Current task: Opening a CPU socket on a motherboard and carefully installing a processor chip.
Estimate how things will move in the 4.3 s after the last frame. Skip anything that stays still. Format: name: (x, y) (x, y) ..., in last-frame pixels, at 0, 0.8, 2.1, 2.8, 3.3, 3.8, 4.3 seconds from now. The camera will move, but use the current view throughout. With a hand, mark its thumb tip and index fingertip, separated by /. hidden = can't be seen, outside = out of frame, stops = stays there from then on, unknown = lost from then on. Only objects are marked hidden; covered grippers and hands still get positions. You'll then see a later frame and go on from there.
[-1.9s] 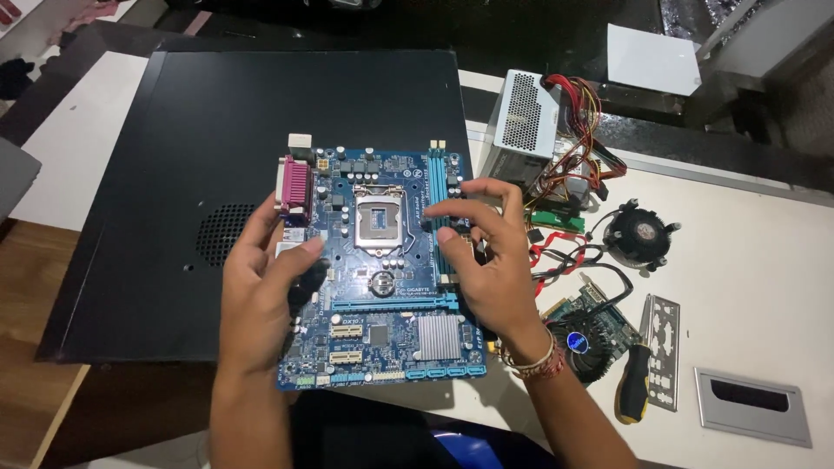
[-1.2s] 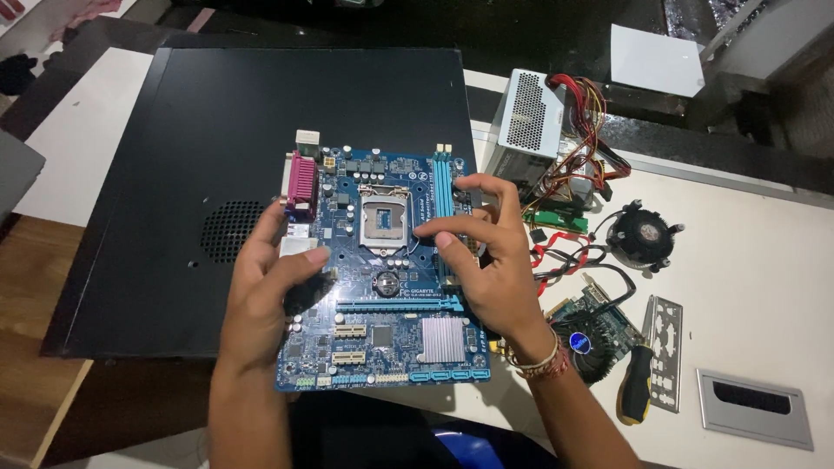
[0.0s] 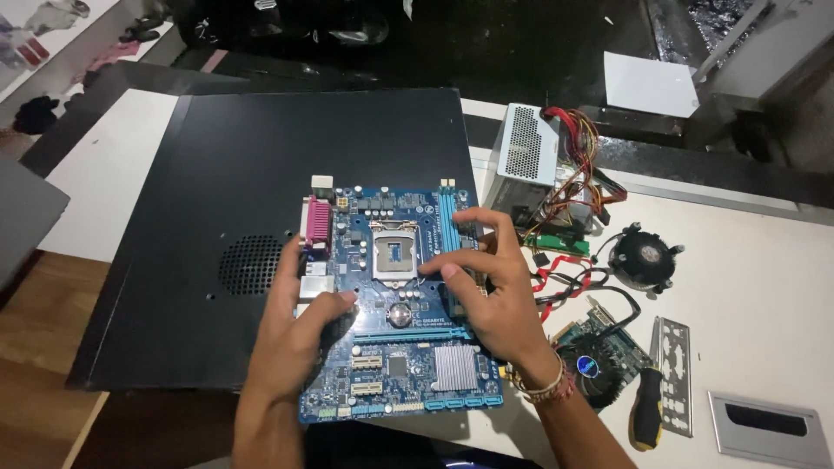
left hand: (347, 293)/(325, 226) (344, 293)/(322, 227) (318, 284)/(322, 220) (347, 292)/(314, 222) (347, 301)/(321, 219) (337, 301)/(309, 219) (327, 302)/(301, 226)
right hand: (443, 263)/(423, 269) (465, 263)/(438, 268) (451, 271)/(425, 274) (450, 272)/(426, 273) (453, 276)/(435, 267) (462, 284)/(442, 239) (467, 314)/(427, 292)

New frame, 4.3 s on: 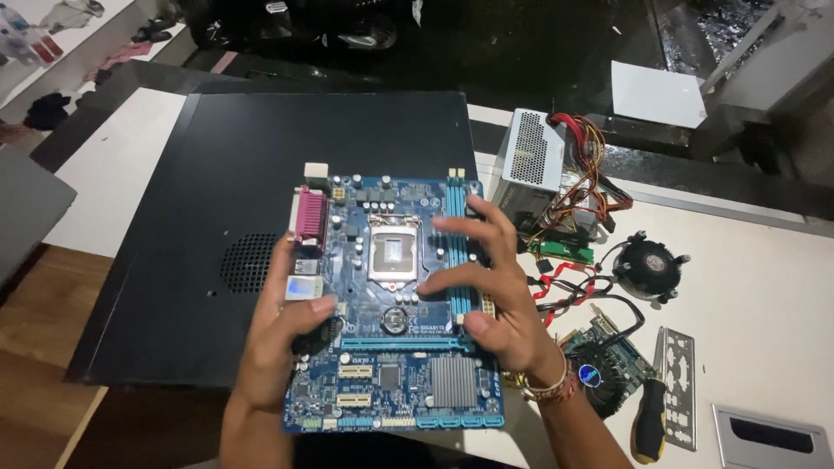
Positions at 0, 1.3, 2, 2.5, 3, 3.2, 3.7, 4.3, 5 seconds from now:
blue motherboard: (394, 302) (396, 305) (390, 306) (387, 305) (379, 304) (377, 303) (378, 305) (388, 304) (382, 317)
metal CPU socket lever: (424, 254) (424, 256) (422, 257) (419, 256) (413, 256) (412, 256) (411, 257) (420, 254) (421, 272)
left hand: (325, 300)/(302, 224) (341, 315)/(293, 233) (278, 322)/(300, 231) (290, 320)/(299, 237) (283, 314)/(301, 223) (284, 312)/(297, 227) (287, 318)/(299, 226) (319, 328)/(304, 213) (308, 331)/(316, 212)
right hand: (466, 316)/(426, 293) (467, 305)/(430, 285) (465, 307)/(430, 278) (463, 300)/(432, 273) (443, 316)/(429, 269) (439, 311)/(424, 275) (433, 309)/(416, 286) (461, 235)/(470, 179) (452, 230)/(451, 205)

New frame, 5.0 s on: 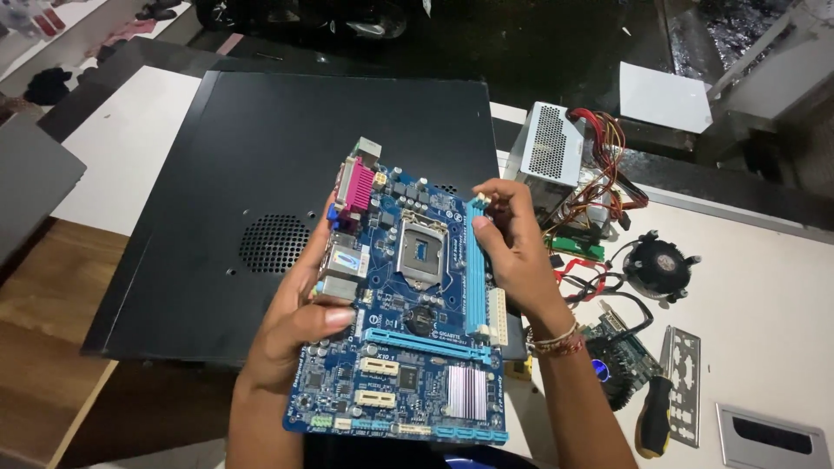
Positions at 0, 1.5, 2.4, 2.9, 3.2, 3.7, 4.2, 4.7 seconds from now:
blue motherboard: (407, 301) (436, 303) stops
metal CPU socket lever: (447, 258) (465, 254) (463, 258) (465, 261) (466, 260) (462, 254) stops
metal CPU socket load plate: (421, 253) (440, 256) (435, 260) (436, 263) (436, 262) (433, 256) stops
left hand: (345, 308)/(346, 192) (383, 286)/(367, 207) (386, 300)/(372, 216) (390, 302)/(379, 218) (388, 300)/(374, 216) (383, 296)/(374, 219) stops
right hand: (476, 219)/(476, 193) (467, 274)/(539, 216) (465, 277)/(535, 214) (458, 280)/(535, 175) (469, 285)/(497, 205) (471, 297)/(461, 277) (472, 279)/(461, 270) (467, 283)/(462, 269)

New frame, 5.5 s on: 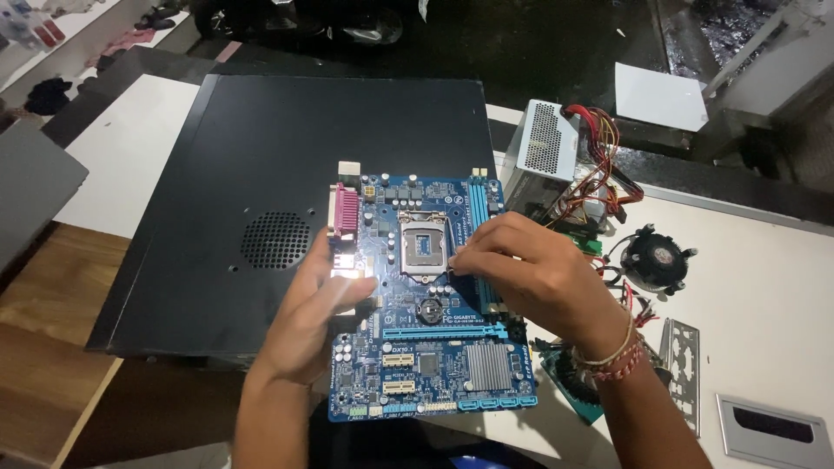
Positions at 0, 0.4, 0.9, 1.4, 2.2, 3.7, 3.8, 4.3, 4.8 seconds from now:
metal CPU socket lever: (451, 244) (450, 242) (450, 236) (449, 232) (451, 218) (443, 186) stops
right hand: (465, 272)/(455, 262) (466, 260)/(455, 255) (468, 253)/(459, 252) (464, 246)/(460, 243) (460, 226)/(458, 211) (456, 179)/(447, 164) (454, 177)/(447, 162) (451, 170)/(447, 154) (450, 167)/(448, 148)

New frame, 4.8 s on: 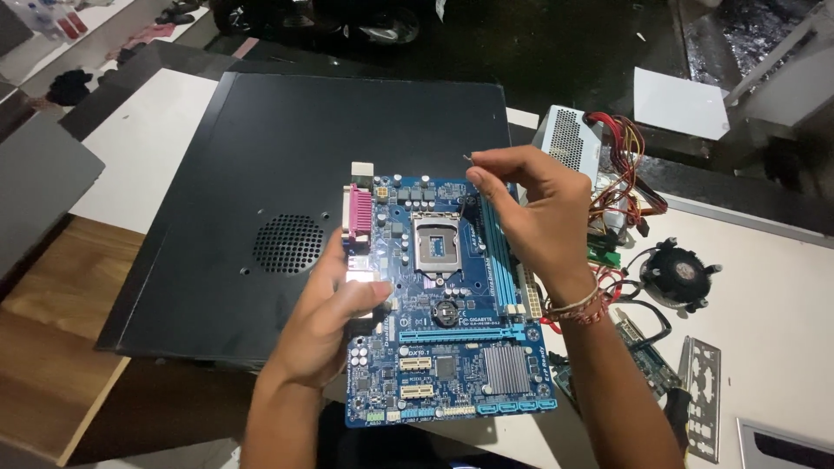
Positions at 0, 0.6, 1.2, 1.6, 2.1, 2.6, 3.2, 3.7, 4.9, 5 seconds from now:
right hand: (473, 174)/(473, 154) (475, 175)/(476, 152) (476, 176)/(478, 163) (473, 184)/(479, 162) (464, 203)/(477, 161) (467, 209)/(475, 160) (466, 216)/(473, 162) (468, 216)/(473, 160) (470, 225)/(471, 157) (471, 224)/(470, 156)

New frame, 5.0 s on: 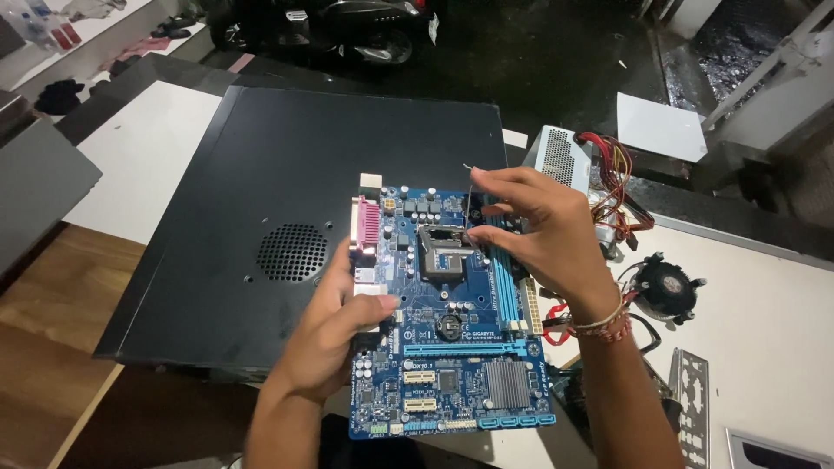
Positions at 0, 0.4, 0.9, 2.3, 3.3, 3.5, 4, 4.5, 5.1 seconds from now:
metal CPU socket load plate: (443, 251) (441, 249) (441, 247) (442, 247) (442, 241) (441, 239) (443, 230) (448, 217) (452, 212)
right hand: (471, 237)/(471, 171) (473, 233)/(471, 172) (474, 232)/(472, 171) (475, 233)/(469, 187) (477, 235)/(466, 191) (473, 235)/(463, 192) (474, 236)/(459, 195) (472, 235)/(455, 197) (470, 239)/(464, 205)

